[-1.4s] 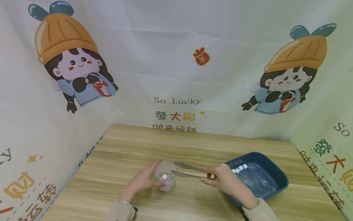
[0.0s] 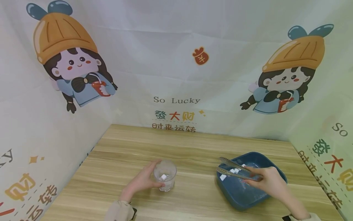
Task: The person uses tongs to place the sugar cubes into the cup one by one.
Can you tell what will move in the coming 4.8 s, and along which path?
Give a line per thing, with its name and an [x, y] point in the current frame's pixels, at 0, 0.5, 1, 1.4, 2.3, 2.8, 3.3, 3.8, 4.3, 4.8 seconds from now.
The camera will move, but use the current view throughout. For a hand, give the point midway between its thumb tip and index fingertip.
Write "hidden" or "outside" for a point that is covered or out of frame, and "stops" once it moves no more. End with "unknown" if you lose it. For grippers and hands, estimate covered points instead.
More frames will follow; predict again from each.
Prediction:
metal tongs: [238, 169] [249, 165] [257, 163] [261, 162] [257, 166] [257, 166] [262, 167] [264, 167] [257, 165] [248, 162]
white sugar cube: [244, 165] [244, 165] [244, 165] [244, 165] [244, 165] [244, 164] [246, 161] [245, 159] [237, 155] [227, 149]
right hand: [235, 170] [246, 165] [252, 163] [254, 163] [251, 165] [252, 165] [256, 166] [257, 167] [251, 165] [243, 163]

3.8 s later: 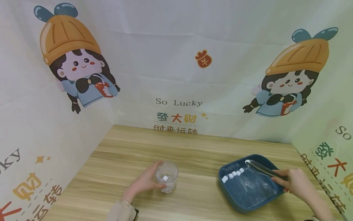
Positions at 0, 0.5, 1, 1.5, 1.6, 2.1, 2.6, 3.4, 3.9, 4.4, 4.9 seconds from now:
metal tongs: [267, 171] [260, 169] [251, 165] [236, 160] [232, 159] [209, 157] [192, 161] [186, 163] [190, 164] [199, 168] [215, 172]
white sugar cube: [248, 162] [239, 158] [230, 152] [214, 147] [210, 147] [188, 148] [172, 156] [171, 179] stops
right hand: [260, 171] [254, 169] [246, 167] [232, 161] [229, 161] [209, 158] [193, 161] [187, 162] [190, 163] [199, 165] [213, 170]

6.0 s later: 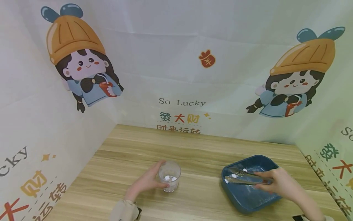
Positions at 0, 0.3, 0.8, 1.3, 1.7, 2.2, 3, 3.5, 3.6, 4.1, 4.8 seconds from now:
metal tongs: [248, 177] [250, 177] [245, 176] [242, 176] [241, 177] [239, 177] [245, 179] [250, 180] [252, 180] [258, 178] [253, 178]
white sugar cube: [227, 179] [227, 179] [227, 179] [227, 179] [227, 179] [228, 178] [230, 176] [233, 175] [234, 175] [238, 173] [231, 172]
right hand: [244, 175] [246, 175] [242, 173] [238, 174] [237, 175] [236, 176] [240, 178] [245, 178] [246, 178] [253, 178] [250, 177]

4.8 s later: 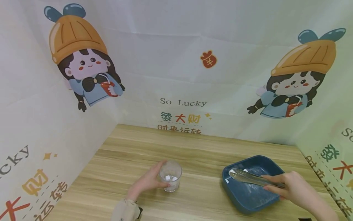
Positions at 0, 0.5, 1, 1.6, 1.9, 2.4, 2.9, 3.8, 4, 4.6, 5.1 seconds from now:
metal tongs: [254, 178] [237, 173] [210, 162] [193, 162] [189, 161] [194, 162] [200, 165] [223, 166] [230, 167] [247, 170] [247, 176]
white sugar cube: [232, 172] [214, 168] [190, 160] [174, 161] [171, 178] [171, 178] [171, 178] hidden hidden hidden hidden
right hand: [251, 177] [234, 170] [210, 162] [193, 161] [190, 160] [195, 161] [200, 163] [221, 166] [226, 166] [241, 169] [242, 173]

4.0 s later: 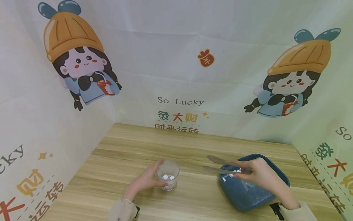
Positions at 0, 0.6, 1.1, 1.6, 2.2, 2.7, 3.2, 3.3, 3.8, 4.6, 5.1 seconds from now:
metal tongs: [227, 166] [243, 169] [244, 174] [238, 177] [235, 178] [236, 178] [238, 180] [239, 179] [246, 181] [254, 175] [247, 168]
white sugar cube: [224, 179] [224, 179] [224, 179] [224, 179] [224, 179] [225, 179] [225, 178] [225, 178] [228, 178] [231, 169] [222, 160]
right hand: [223, 165] [238, 167] [238, 171] [234, 175] [231, 176] [232, 176] [234, 177] [235, 177] [240, 177] [249, 174] [243, 168]

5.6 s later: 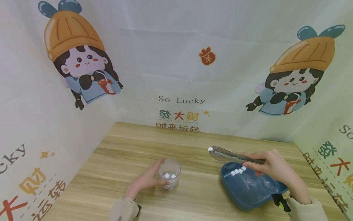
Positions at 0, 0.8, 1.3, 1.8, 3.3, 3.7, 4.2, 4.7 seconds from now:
metal tongs: [236, 157] [201, 153] [192, 158] [192, 160] [222, 161] [236, 161] [248, 166] [258, 166]
white sugar cube: [211, 149] [180, 152] [173, 157] [171, 173] stops
right hand: [233, 157] [202, 152] [193, 156] [192, 158] [219, 159] [232, 161] [243, 164] [252, 164]

